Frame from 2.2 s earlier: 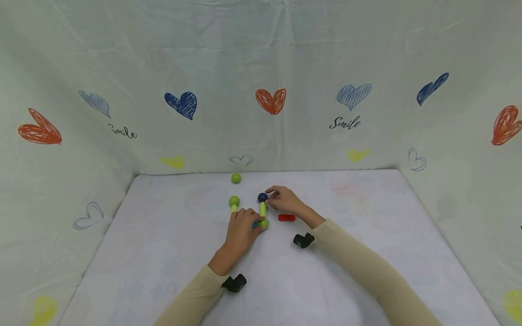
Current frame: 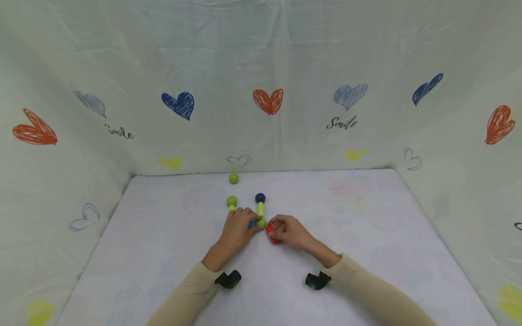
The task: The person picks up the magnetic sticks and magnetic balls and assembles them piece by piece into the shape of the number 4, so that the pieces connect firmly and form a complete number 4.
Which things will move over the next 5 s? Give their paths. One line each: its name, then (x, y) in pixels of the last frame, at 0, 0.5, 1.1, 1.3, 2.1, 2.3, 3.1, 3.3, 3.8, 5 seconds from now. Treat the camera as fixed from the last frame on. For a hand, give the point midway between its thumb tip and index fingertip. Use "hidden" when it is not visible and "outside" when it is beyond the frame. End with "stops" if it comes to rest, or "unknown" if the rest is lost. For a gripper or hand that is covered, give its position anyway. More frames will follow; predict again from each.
red magnetic stick: (272, 235) (268, 238) (263, 240) stops
right hand: (267, 233) (264, 237) (261, 238) (260, 237) (259, 236) (260, 233) (249, 193) (242, 187) (232, 178) (228, 179)

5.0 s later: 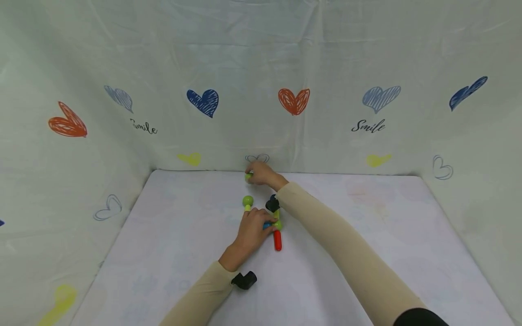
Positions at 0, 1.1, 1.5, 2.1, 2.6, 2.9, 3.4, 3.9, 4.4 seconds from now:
green magnetic ball: (249, 177) (276, 189) (286, 206) (291, 234) (289, 252) (285, 257) (283, 258) (281, 257) hidden
right hand: (245, 178) (270, 189) (281, 207) (285, 235) (283, 255) (280, 259) stops

